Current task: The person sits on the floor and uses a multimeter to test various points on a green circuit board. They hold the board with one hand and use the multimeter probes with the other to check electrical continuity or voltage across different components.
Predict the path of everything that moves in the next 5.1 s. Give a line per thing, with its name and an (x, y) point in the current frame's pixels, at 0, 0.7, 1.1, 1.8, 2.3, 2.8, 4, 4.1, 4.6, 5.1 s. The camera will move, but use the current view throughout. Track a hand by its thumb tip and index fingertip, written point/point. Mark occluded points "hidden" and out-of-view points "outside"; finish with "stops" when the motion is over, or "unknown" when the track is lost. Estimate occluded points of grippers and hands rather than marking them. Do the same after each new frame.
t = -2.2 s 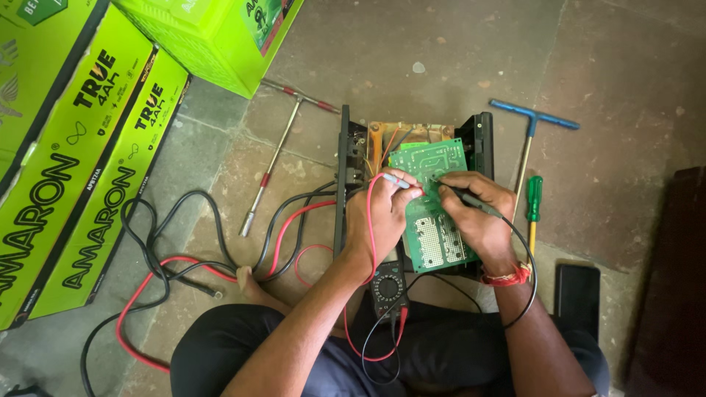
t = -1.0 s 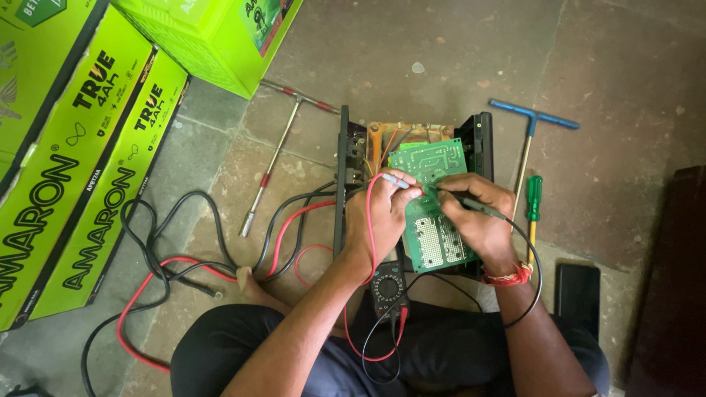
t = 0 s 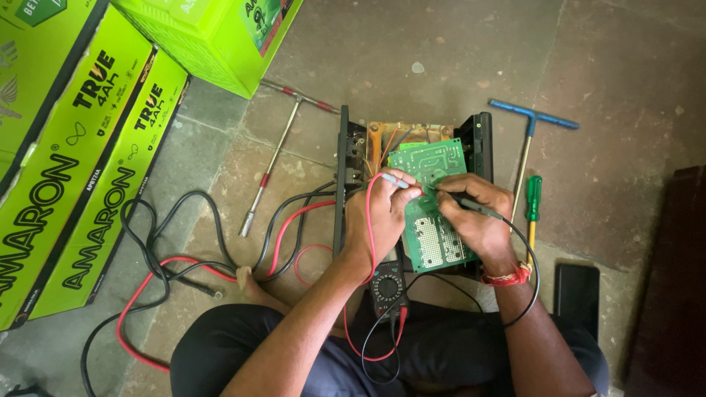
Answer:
black multimeter probe: (468, 203) (468, 203) (468, 203) (476, 219) (475, 246) (461, 252) stops
right hand: (442, 192)/(442, 186) (443, 192)/(443, 186) (443, 192)/(444, 186) (444, 215)/(442, 205) (444, 237)/(446, 224) (435, 237)/(438, 227) stops

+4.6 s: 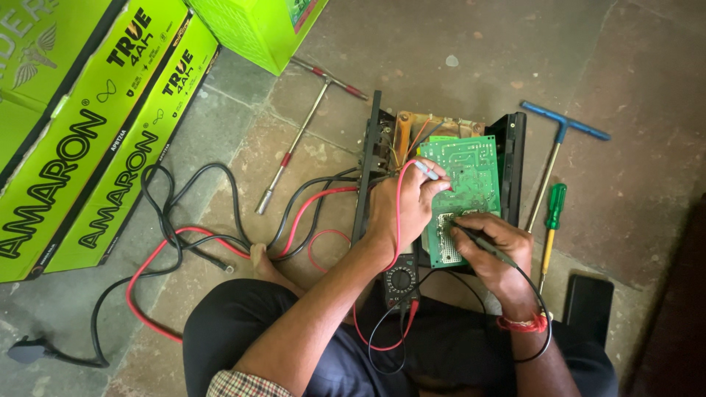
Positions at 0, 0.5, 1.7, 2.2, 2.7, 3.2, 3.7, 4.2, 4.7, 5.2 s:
right hand: (456, 233)/(458, 219) (456, 232)/(459, 221) (451, 236)/(451, 223) (455, 238)/(457, 227) (454, 246)/(456, 237) stops

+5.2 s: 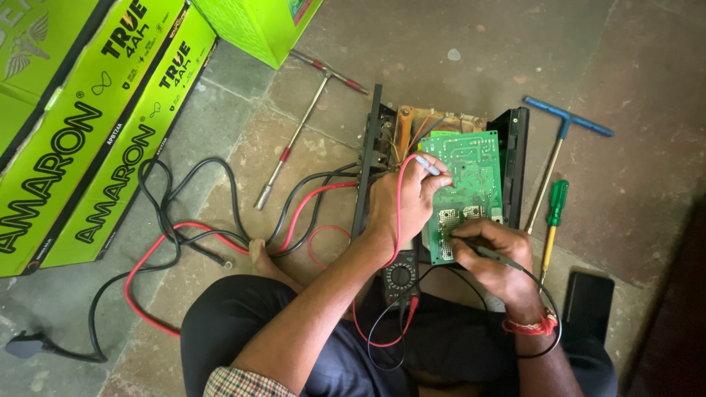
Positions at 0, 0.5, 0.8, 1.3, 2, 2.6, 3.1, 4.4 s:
black multimeter probe: (485, 251) (485, 251) (485, 251) (485, 251) (486, 250) (486, 250) (485, 250) (506, 243)
right hand: (456, 242)/(456, 232) (455, 241)/(456, 231) (454, 241)/(455, 231) (454, 241)/(456, 231) (454, 242)/(456, 231) (454, 241)/(456, 232) (455, 241)/(457, 232) (474, 227)/(478, 216)

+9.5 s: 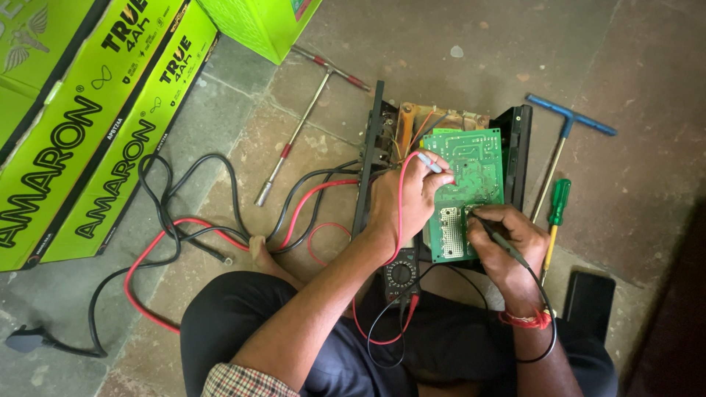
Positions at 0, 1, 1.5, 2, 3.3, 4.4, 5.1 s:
red multimeter probe: (435, 167) (435, 167) (435, 167) (434, 166) (435, 166) (433, 166) (421, 158)
black multimeter probe: (498, 237) (505, 233) (504, 233) (507, 233) (506, 231) (503, 230) (465, 224)
left hand: (451, 174)/(441, 167) (450, 173)/(440, 167) (450, 174)/(441, 169) (450, 174)/(440, 169) (451, 172)/(441, 167) (449, 173)/(439, 167) (435, 163)/(426, 157)
right hand: (476, 220)/(480, 209) (478, 217)/(482, 206) (478, 217)/(482, 206) (479, 218)/(483, 205) (477, 213)/(482, 204) (476, 217)/(481, 205) (420, 225)/(482, 191)

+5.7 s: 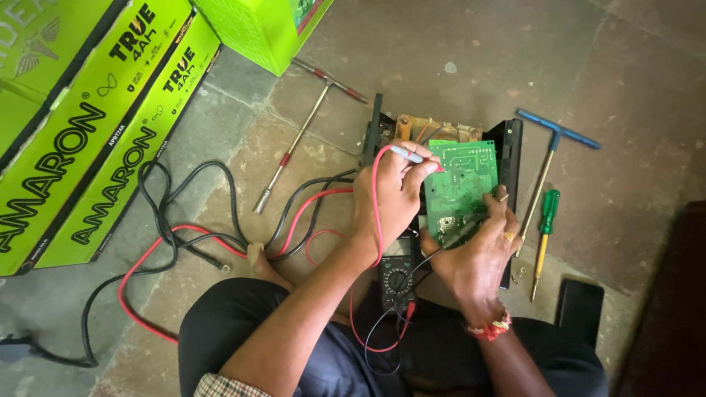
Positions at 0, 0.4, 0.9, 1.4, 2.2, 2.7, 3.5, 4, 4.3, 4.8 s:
green circuit board: (462, 203) (499, 208) (514, 216) (476, 220) (446, 276) (437, 264) (479, 277) (496, 175) (491, 166) (479, 172)
red multimeter probe: (415, 158) (401, 148) (416, 158) (387, 138) (365, 152) (369, 159) (384, 160) (387, 155) (389, 150) (394, 161)
black multimeter probe: (467, 230) (524, 240) (547, 246) (509, 239) (482, 275) (473, 266) (521, 290) (544, 173) (542, 148) (530, 142)
left hand: (429, 163)/(426, 157) (421, 152)/(414, 146) (435, 165)/(431, 157) (407, 142)/(400, 134) (388, 155)/(382, 147) (390, 161)/(385, 154) (404, 164)/(399, 156) (404, 158)/(400, 151) (407, 152)/(403, 141) (416, 162)/(412, 155)
right hand: (428, 235)/(489, 194) (482, 240)/(527, 194) (533, 253)/(518, 201) (481, 259)/(491, 207) (483, 320)/(449, 247) (454, 294)/(439, 245) (508, 320)/(492, 256) (520, 196)/(503, 155) (523, 179)/(498, 140) (508, 176)/(484, 148)

